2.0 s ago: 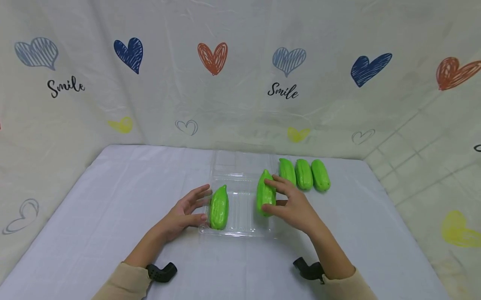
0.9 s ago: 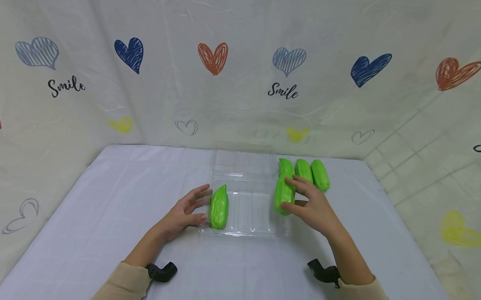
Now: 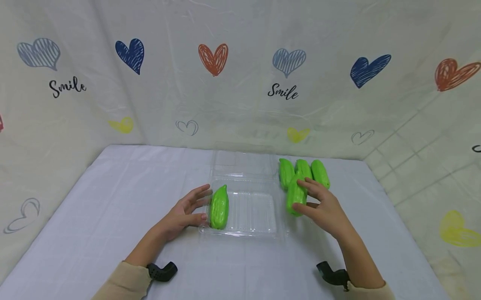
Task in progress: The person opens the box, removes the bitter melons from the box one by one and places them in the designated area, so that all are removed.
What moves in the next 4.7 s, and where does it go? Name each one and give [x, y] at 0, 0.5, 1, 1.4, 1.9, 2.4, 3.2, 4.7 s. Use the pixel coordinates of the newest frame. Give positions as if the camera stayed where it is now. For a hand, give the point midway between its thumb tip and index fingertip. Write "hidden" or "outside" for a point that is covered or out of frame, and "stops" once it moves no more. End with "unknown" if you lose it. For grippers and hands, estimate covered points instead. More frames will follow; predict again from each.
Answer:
green bitter melon: [297, 194] [301, 198] [303, 202] [303, 204] [302, 205] [302, 206] [304, 207] hidden
right hand: [303, 194] [305, 197] [308, 200] [307, 201] [306, 204] [305, 205] [307, 202] [278, 190]

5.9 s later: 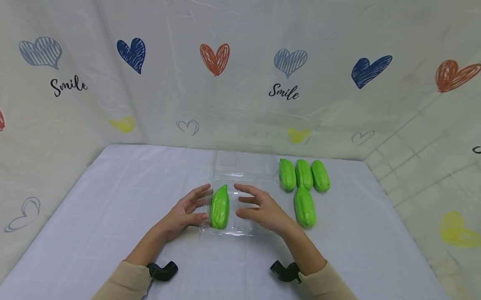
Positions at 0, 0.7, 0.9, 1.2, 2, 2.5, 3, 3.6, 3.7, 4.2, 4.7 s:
green bitter melon: [219, 208] [219, 208] [219, 208] [220, 208] [221, 207] [222, 207] [222, 207] [228, 204] [230, 203] [247, 200] [265, 189]
right hand: [242, 199] [234, 201] [233, 202] [230, 204] [224, 206] [223, 207] [223, 206] [230, 204] [233, 204] [250, 201] [270, 192]

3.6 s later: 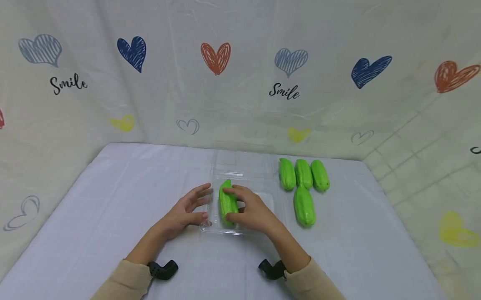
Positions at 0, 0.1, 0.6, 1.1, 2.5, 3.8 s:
green bitter melon: [228, 203] [231, 202] [247, 199] [265, 188] [321, 191] [323, 201]
right hand: [230, 203] [233, 203] [250, 201] [271, 191] [327, 189] [328, 199]

